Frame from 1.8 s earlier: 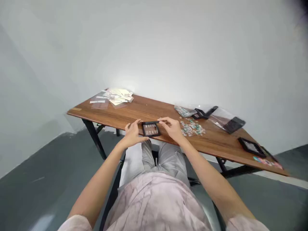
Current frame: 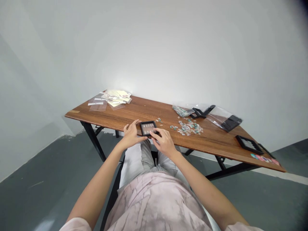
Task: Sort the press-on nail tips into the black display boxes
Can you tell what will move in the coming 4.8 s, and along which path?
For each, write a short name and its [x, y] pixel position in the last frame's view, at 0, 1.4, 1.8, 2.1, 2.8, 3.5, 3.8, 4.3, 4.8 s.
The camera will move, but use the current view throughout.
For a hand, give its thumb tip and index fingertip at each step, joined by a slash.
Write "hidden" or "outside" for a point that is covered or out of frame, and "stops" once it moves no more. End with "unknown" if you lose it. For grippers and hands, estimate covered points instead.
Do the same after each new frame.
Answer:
black display box filled with nail tips: [148, 128] [150, 129] [151, 129] [152, 131] [178, 128] [254, 142] [255, 142] [255, 143] [258, 143]
left hand: [147, 137]/[140, 120] [147, 139]/[141, 121] [147, 140]/[140, 122] [146, 138]/[141, 123] [138, 134]/[140, 126] [145, 141]/[142, 129] stops
right hand: [154, 139]/[149, 133] [154, 133]/[154, 125] [153, 131]/[155, 121] [152, 141]/[157, 120] [178, 138]/[190, 124] [246, 143]/[269, 148] [246, 144]/[269, 148] [246, 144]/[271, 150] [252, 143]/[273, 146]

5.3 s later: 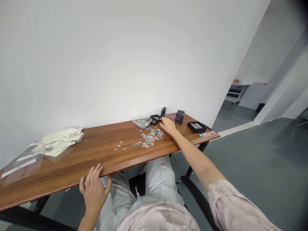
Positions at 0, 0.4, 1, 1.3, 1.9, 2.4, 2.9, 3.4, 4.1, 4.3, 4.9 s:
black hinged display box with clear panes: [156, 117] [154, 117] [161, 115] [149, 117] [119, 137] [119, 141] [119, 142] [122, 144] stops
left hand: [109, 176]/[102, 166] [108, 176]/[102, 165] [102, 178]/[99, 169] [101, 169]/[96, 163] [118, 142]/[106, 133] [115, 144]/[111, 135] [117, 143]/[110, 136] [121, 145]/[114, 136] stops
right hand: [161, 123]/[161, 120] [157, 121]/[155, 119] [162, 118]/[163, 116] [151, 120]/[153, 118] [124, 143]/[122, 139] [122, 147]/[125, 133] [120, 150]/[122, 135] [122, 146]/[123, 135] [122, 146]/[122, 136] stops

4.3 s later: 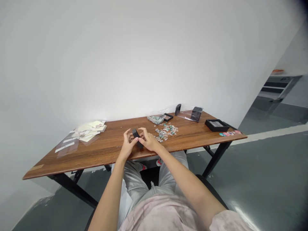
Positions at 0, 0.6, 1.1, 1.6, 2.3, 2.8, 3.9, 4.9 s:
black hinged display box with clear panes: [137, 137] [137, 138] [138, 138] [138, 138] [136, 139] [132, 136] [134, 130] [132, 130]
left hand: [137, 137]/[131, 129] [137, 137]/[131, 130] [138, 138]/[132, 130] [138, 138]/[132, 131] [135, 137]/[130, 131] [128, 133]/[125, 131] [127, 135]/[125, 130] [127, 135]/[121, 130]
right hand: [137, 139]/[138, 130] [137, 140]/[138, 130] [138, 141]/[140, 133] [138, 140]/[141, 134] [137, 139]/[140, 132] [135, 142]/[139, 131] [143, 130]/[148, 123] [137, 140]/[147, 121]

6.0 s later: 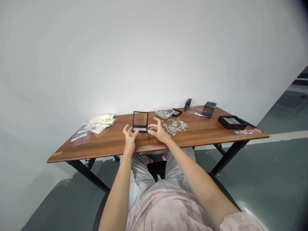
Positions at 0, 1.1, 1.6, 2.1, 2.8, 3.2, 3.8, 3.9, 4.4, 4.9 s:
black hinged display box with clear panes: [140, 124] [125, 133] [129, 134] [130, 134] [132, 136] stops
left hand: [136, 130]/[128, 125] [125, 144]/[113, 136] [131, 145]/[121, 134] [131, 146]/[124, 135] stops
right hand: [148, 132]/[153, 119] [144, 136]/[146, 126] [146, 134]/[145, 127] [144, 137]/[144, 132] [148, 134]/[148, 135] [149, 133]/[148, 134] [151, 131]/[151, 134] [151, 131]/[152, 134] [148, 135]/[148, 134] [147, 134]/[151, 133]

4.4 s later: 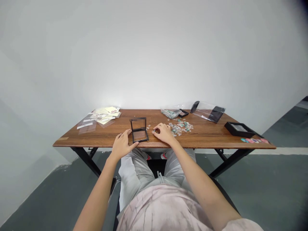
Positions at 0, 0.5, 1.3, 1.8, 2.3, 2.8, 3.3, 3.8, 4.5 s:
press-on nail tip: [154, 131] [153, 131] [155, 129] [146, 130] [137, 134] stops
right hand: [154, 132]/[154, 130] [153, 130]/[156, 130] [155, 129]/[156, 128] [147, 132]/[146, 130] [137, 136]/[136, 134] [139, 134]/[138, 133] [151, 125]/[152, 125] stops

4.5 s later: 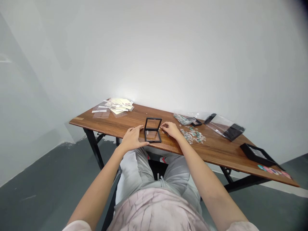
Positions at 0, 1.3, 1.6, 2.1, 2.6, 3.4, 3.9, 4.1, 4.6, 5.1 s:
press-on nail tip: [161, 127] [148, 137] stops
right hand: [161, 127]/[161, 128] [149, 139]/[148, 138] [149, 139]/[148, 138] [149, 139]/[149, 138] [179, 134]/[179, 135] [192, 138]/[189, 136] [195, 135]/[193, 133] [195, 133]/[193, 131] [194, 131]/[193, 130] [188, 133]/[187, 128]

